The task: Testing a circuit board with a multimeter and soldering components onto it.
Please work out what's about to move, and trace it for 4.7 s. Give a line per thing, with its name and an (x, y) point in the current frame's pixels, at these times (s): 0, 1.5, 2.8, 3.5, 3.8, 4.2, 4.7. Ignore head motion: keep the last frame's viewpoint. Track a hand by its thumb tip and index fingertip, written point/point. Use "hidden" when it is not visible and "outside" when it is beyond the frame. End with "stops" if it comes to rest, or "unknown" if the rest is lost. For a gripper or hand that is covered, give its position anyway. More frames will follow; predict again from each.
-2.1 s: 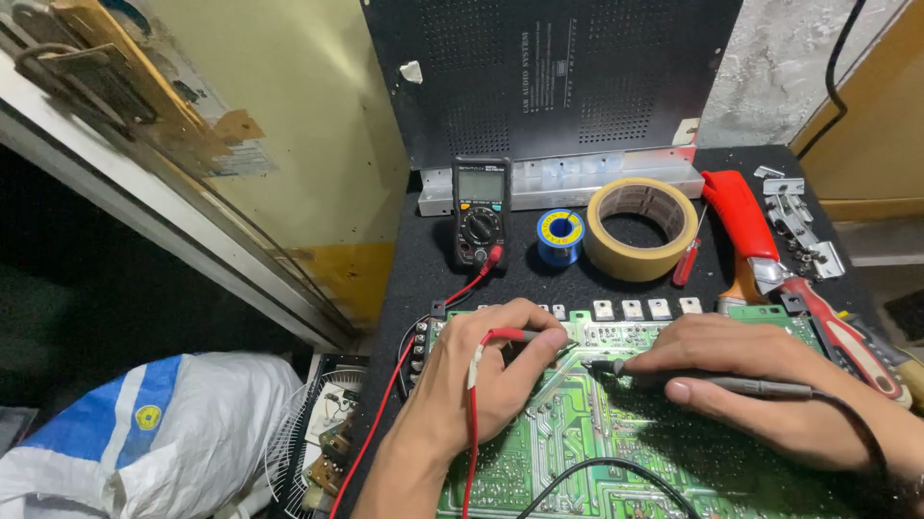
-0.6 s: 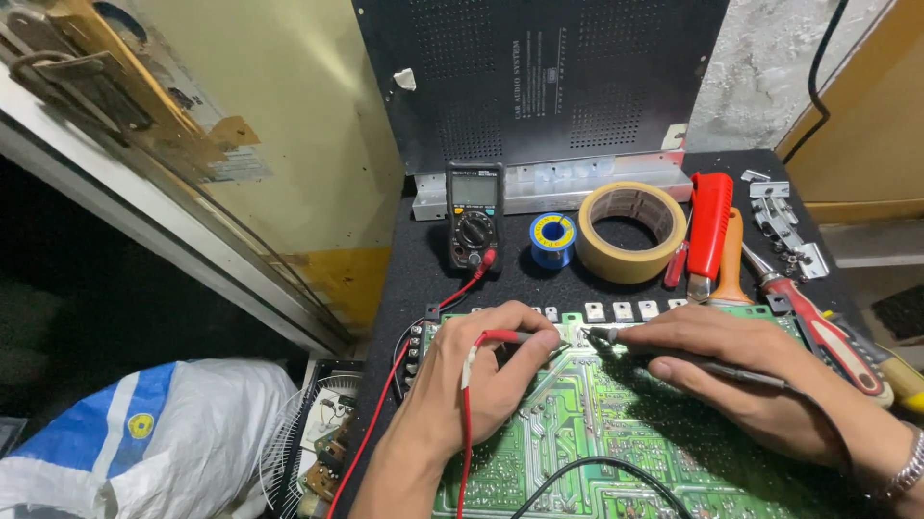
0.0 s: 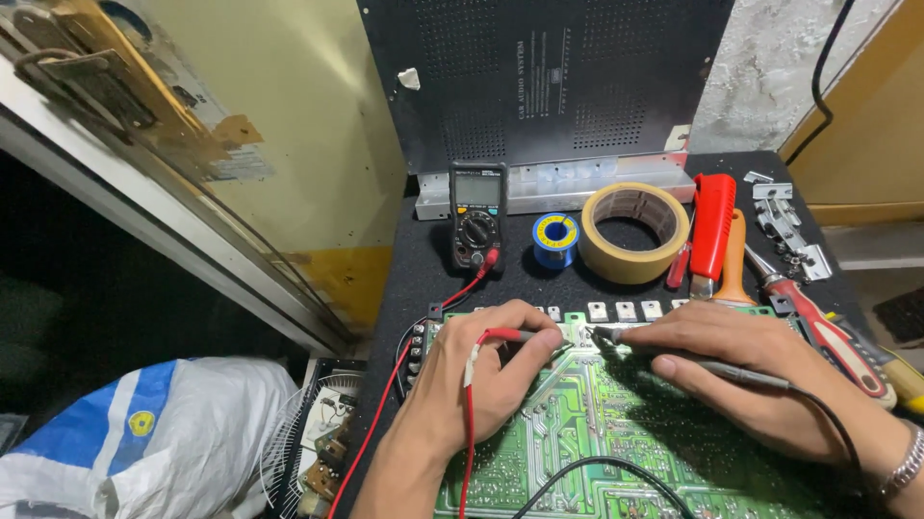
red multimeter probe: (514, 334) (517, 337) (454, 307) (438, 308) (422, 302) (444, 313) (463, 304)
black multimeter probe: (690, 359) (664, 359) (616, 417) stops
orange soldering iron: hidden hidden hidden (762, 407) (739, 401) hidden hidden
left hand: (553, 333)/(550, 345) (556, 338)/(553, 349) (497, 297)/(503, 299) (466, 284)/(468, 285) (447, 278)/(444, 281) (483, 298)/(493, 296) (497, 293)/(503, 303)
right hand: (658, 366)/(615, 336) (638, 359)/(603, 330) outside (791, 413)/(742, 409) (771, 420)/(735, 422) (791, 400)/(767, 365) (845, 362)/(805, 339)

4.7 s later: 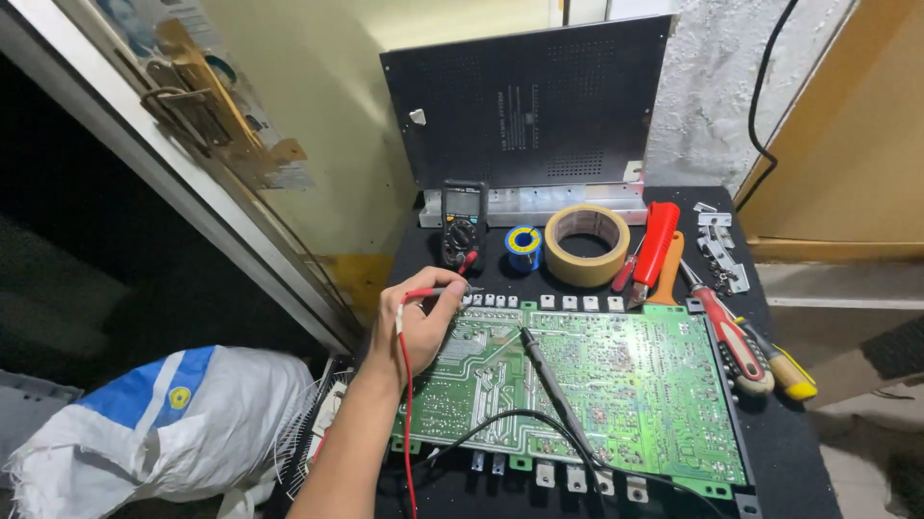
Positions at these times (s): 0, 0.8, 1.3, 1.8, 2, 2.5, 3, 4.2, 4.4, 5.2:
orange soldering iron: hidden outside (855, 336) (722, 231) (736, 268) (687, 293) stops
right hand: (812, 393)/(781, 370) outside unknown

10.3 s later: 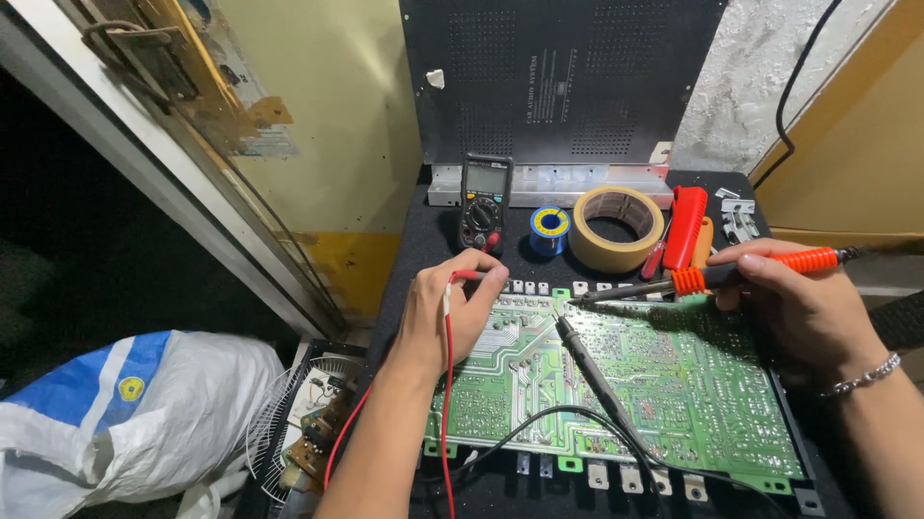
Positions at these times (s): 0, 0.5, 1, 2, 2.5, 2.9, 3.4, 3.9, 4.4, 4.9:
orange soldering iron: (720, 275) (723, 273) (719, 273) (716, 278) (717, 278) (716, 279) (716, 279) (748, 255) (737, 266) (712, 268)
right hand: (741, 263)/(718, 262) (745, 261)/(719, 260) (741, 262)/(717, 261) (738, 265)/(713, 265) (739, 267)/(714, 267) (736, 266)/(712, 267) (736, 267)/(712, 268) (769, 278)/(746, 239) (752, 256)/(739, 253) (728, 255)/(716, 257)

